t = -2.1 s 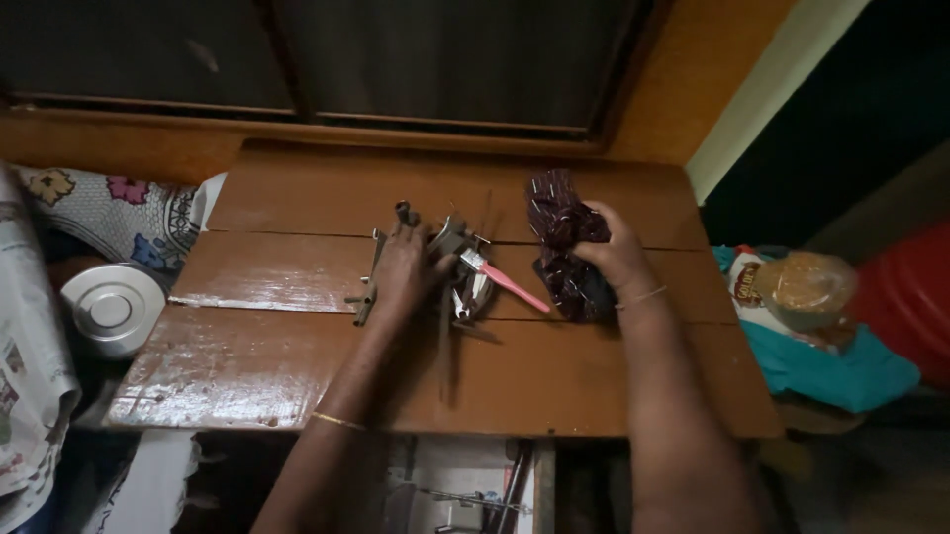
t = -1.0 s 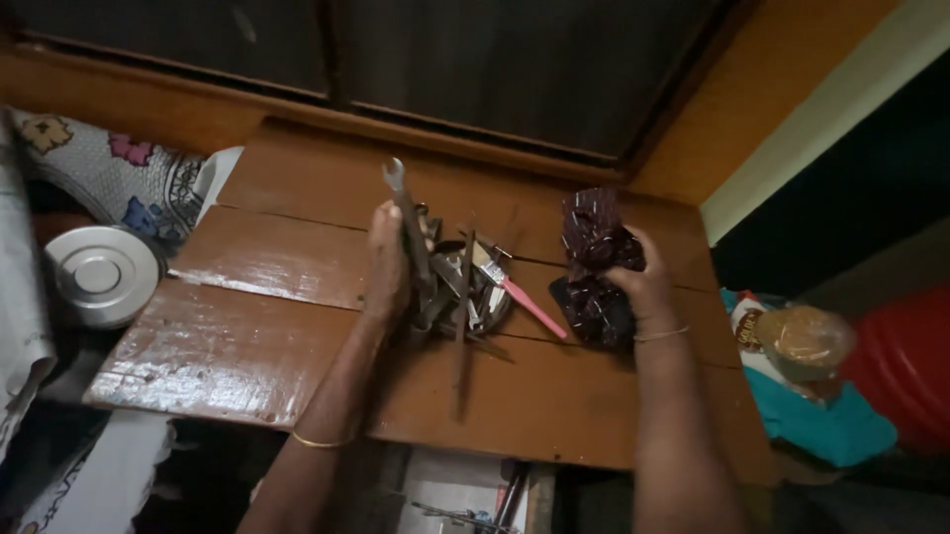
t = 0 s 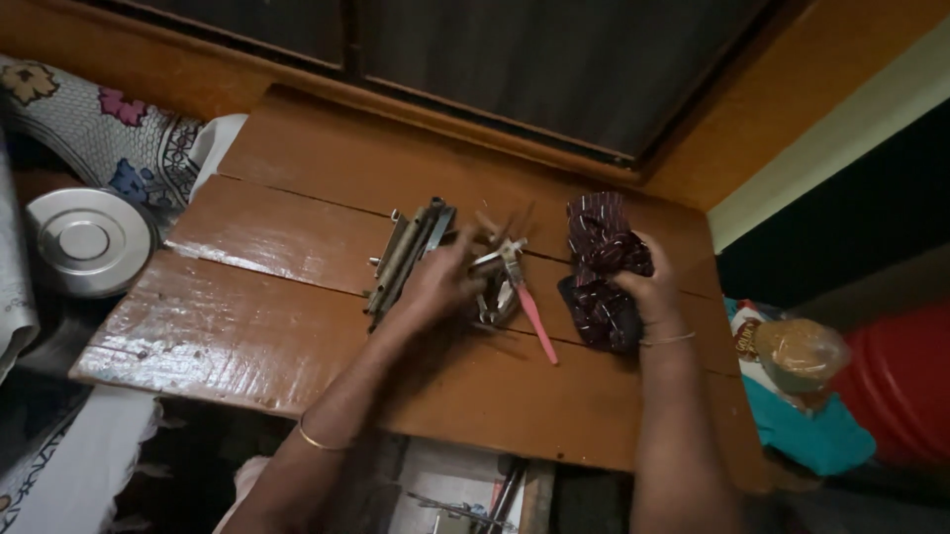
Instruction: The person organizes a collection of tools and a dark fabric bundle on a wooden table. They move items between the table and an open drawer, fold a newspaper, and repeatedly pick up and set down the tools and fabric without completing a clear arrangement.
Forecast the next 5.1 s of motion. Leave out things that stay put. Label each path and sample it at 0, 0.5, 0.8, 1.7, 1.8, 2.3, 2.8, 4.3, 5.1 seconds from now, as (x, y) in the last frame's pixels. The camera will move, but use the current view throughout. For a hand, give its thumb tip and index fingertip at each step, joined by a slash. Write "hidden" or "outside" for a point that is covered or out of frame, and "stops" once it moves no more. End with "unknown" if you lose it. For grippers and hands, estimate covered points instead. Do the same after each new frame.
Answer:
pink-handled paintbrush: (525, 298) (525, 298) (525, 298) (527, 302) (527, 297) (523, 231) (481, 242) (528, 224) (536, 220)
flat open-end wrench: (456, 221) (435, 212) (435, 217) (447, 229) (446, 227) (437, 216) (432, 216) (510, 206) (516, 212)
long rusty metal file: (457, 299) (442, 262) (438, 270) (452, 274) (449, 275) (447, 272) (455, 241) (532, 266) (545, 287)
thin flat metal strip: (441, 230) hidden hidden hidden hidden hidden hidden (463, 207) (516, 268)
left hand: (482, 284)/(487, 226) (449, 224)/(459, 231) (459, 223)/(456, 234) (468, 238)/(468, 242) (464, 235)/(466, 238) (451, 224)/(461, 226) (448, 222)/(458, 214) (442, 234)/(437, 221) (479, 249)/(475, 242)
right hand: (613, 273)/(620, 235) (598, 282)/(603, 237) (608, 270)/(622, 227) (530, 317)/(527, 279) (525, 320)/(517, 268) (508, 255)/(508, 223) (452, 281)/(476, 216) (507, 243)/(515, 202) (510, 247)/(515, 216)

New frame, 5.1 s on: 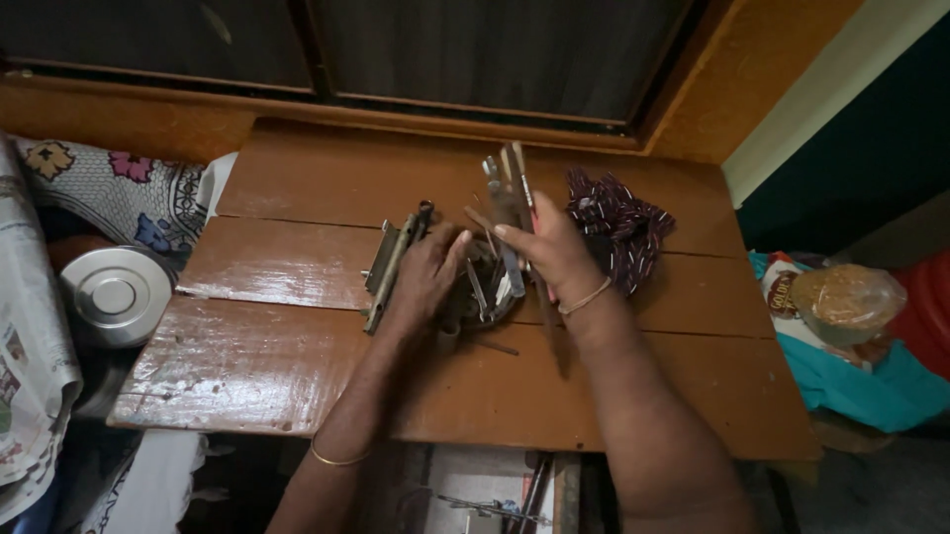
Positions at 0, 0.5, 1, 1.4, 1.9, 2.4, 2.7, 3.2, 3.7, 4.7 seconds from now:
pink-handled paintbrush: (528, 200) (534, 198) (554, 202) (524, 202) (532, 181) (525, 187) (542, 178) (511, 180) (545, 173) (500, 275)
flat open-end wrench: (499, 196) (511, 183) (529, 198) (518, 206) (506, 214) (481, 225) (449, 215) (480, 219) (455, 209) (509, 209)
long rusty metal file: (534, 267) (524, 240) (541, 218) (511, 205) (519, 201) (519, 231) (536, 225) (511, 233) (528, 257) (556, 215)
thin flat metal strip: (509, 252) (495, 225) (505, 242) (488, 236) (498, 306) (491, 360) (483, 362) stops
left hand: (469, 239)/(468, 233) (507, 278)/(496, 217) (516, 292)/(500, 229) (503, 283)/(506, 250) (496, 262)/(509, 239) (496, 250)/(496, 230) (472, 232)/(488, 233) (499, 256)/(498, 234) (470, 230)/(483, 237) (529, 299)/(519, 248)
right hand: (496, 233)/(499, 200) (498, 233)/(509, 192) (499, 242)/(526, 181) (485, 238)/(494, 199) (495, 225)/(509, 186) (508, 214)/(514, 175) (529, 200)/(524, 174) (498, 212)/(487, 196) (533, 190)/(520, 197) (548, 190)/(547, 168)

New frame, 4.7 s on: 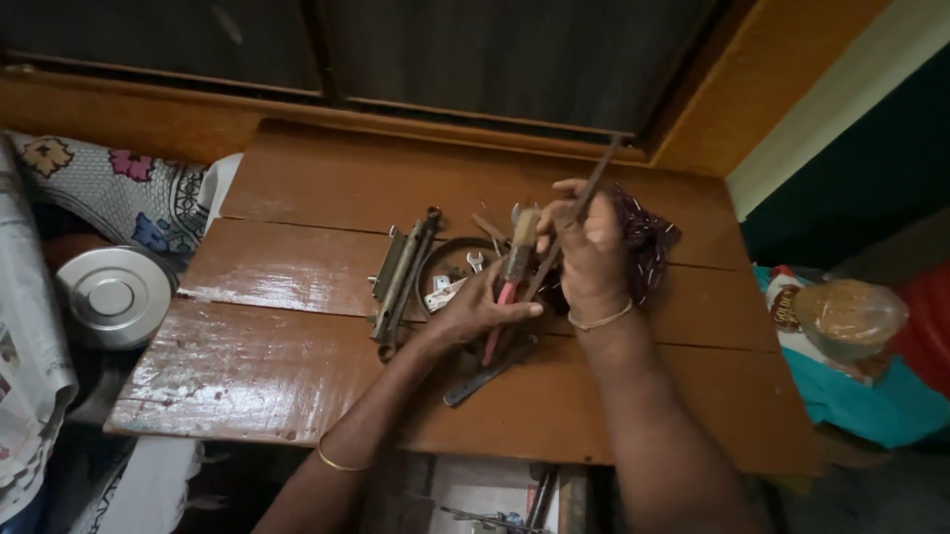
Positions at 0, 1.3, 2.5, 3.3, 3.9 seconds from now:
dark maroon patterned cloth: (638, 245) (638, 245) (583, 255) (581, 250) (579, 227)
pink-handled paintbrush: (508, 288) (391, 243) (475, 270) (475, 272) (485, 279)
flat open-end wrench: (518, 223) (369, 206) (492, 227) (496, 232) (511, 230)
long rusty metal file: (567, 230) (400, 232) (504, 251) (509, 254) (510, 269)
left hand: (537, 312)/(526, 261) (390, 216)/(403, 222) (497, 266)/(506, 267) (495, 270)/(503, 258) (506, 286)/(507, 246)
right hand: (561, 206)/(558, 184) (444, 360)/(437, 355) (588, 254)/(581, 230) (577, 251)/(583, 228) (578, 226)/(593, 170)

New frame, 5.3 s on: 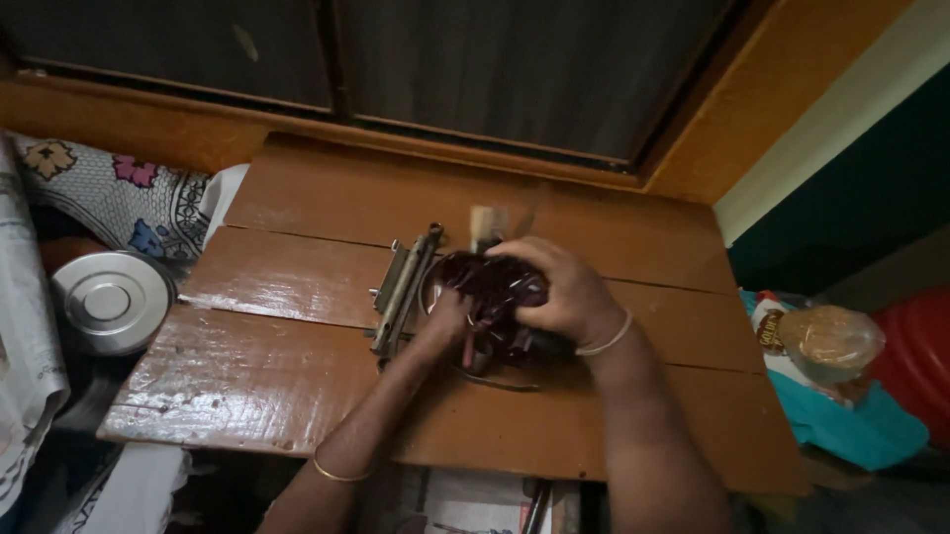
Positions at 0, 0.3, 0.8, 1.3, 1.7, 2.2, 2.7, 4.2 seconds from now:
dark maroon patterned cloth: (499, 300) (571, 238) (504, 294) (488, 274) (521, 256) (481, 295) (552, 244) (515, 264)
pink-handled paintbrush: (478, 267) (477, 288) (452, 269) (453, 271) (466, 287) (442, 268) (445, 271) (478, 284)
flat open-end wrench: hidden (502, 251) (467, 225) (468, 224) (462, 225) (454, 226) (455, 224) hidden
long rusty metal file: (525, 223) (510, 273) (490, 223) (501, 203) (488, 217) (471, 236) (468, 258) hidden
left hand: (484, 289)/(483, 267) (496, 297)/(490, 258) (455, 265)/(470, 255) (458, 272)/(476, 264) (490, 289)/(497, 277) (452, 269)/(471, 266) (473, 260)/(469, 250) (492, 281)/(495, 259)
right hand: (523, 304)/(504, 245) (562, 244)/(576, 193) (522, 294)/(503, 247) (505, 292)/(490, 252) (535, 261)/(533, 219) (493, 310)/(477, 274) (560, 242)/(576, 197) (533, 262)/(528, 219)

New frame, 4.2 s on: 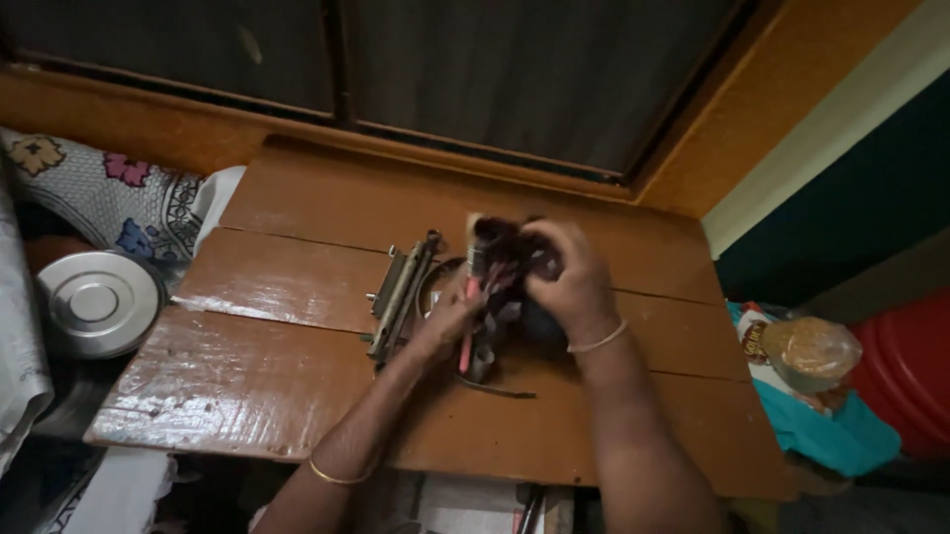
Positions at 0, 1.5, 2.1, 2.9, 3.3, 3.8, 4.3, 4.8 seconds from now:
dark maroon patterned cloth: (514, 274) (496, 309) (511, 272) (488, 331) (530, 274) (482, 303) (485, 301) (564, 256)
pink-handled paintbrush: (472, 292) (455, 283) (481, 306) (446, 284) (460, 288) (456, 281) (476, 262) (493, 304)
flat open-end wrench: hidden (479, 237) (470, 239) (456, 241) (475, 238) (444, 236) (437, 235) (430, 233)
long rusty metal file: hidden (494, 229) (484, 234) (469, 241) (476, 272) hidden hidden hidden
left hand: (486, 290)/(489, 267) (470, 287)/(464, 259) (502, 312)/(496, 271) (434, 251)/(464, 258) (441, 251)/(476, 267) (447, 260)/(460, 241) (484, 296)/(480, 266) (513, 306)/(500, 255)
right hand: (530, 272)/(527, 230) (510, 305)/(492, 266) (533, 275)/(529, 234) (503, 329)/(480, 290) (545, 265)/(545, 223) (498, 304)/(481, 261) (516, 299)/(504, 255) (579, 248)/(590, 211)

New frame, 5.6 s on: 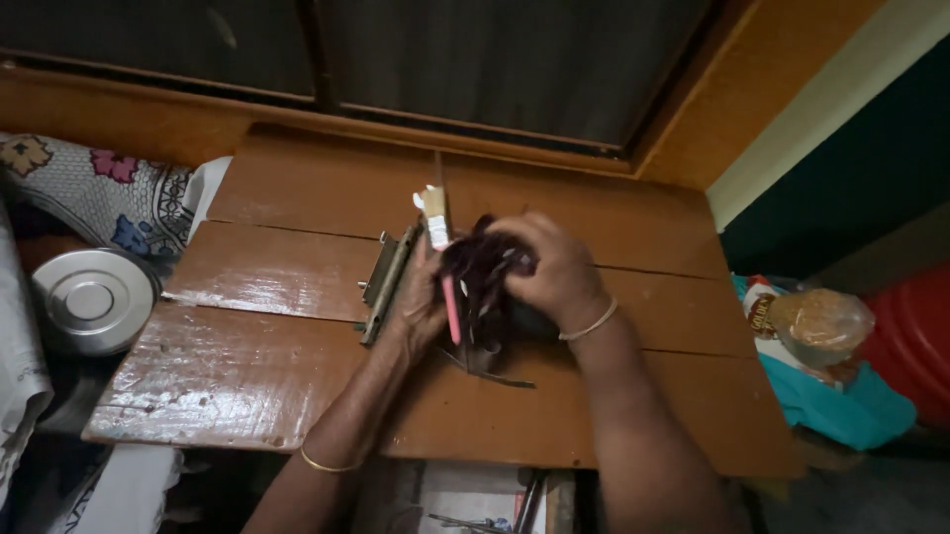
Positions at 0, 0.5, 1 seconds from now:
dark maroon patterned cloth: (485, 282) (462, 310) (554, 250)
pink-handled paintbrush: (445, 266) (435, 271) (460, 278)
flat open-end wrench: (422, 206) (407, 211) (450, 212)
long rusty metal file: (450, 245) (436, 231) (470, 263)
left hand: (452, 251)/(447, 227) (442, 238)/(441, 229) (476, 257)/(464, 225)
right hand: (506, 275)/(489, 232) (489, 308)/(466, 271) (570, 219)/(542, 215)

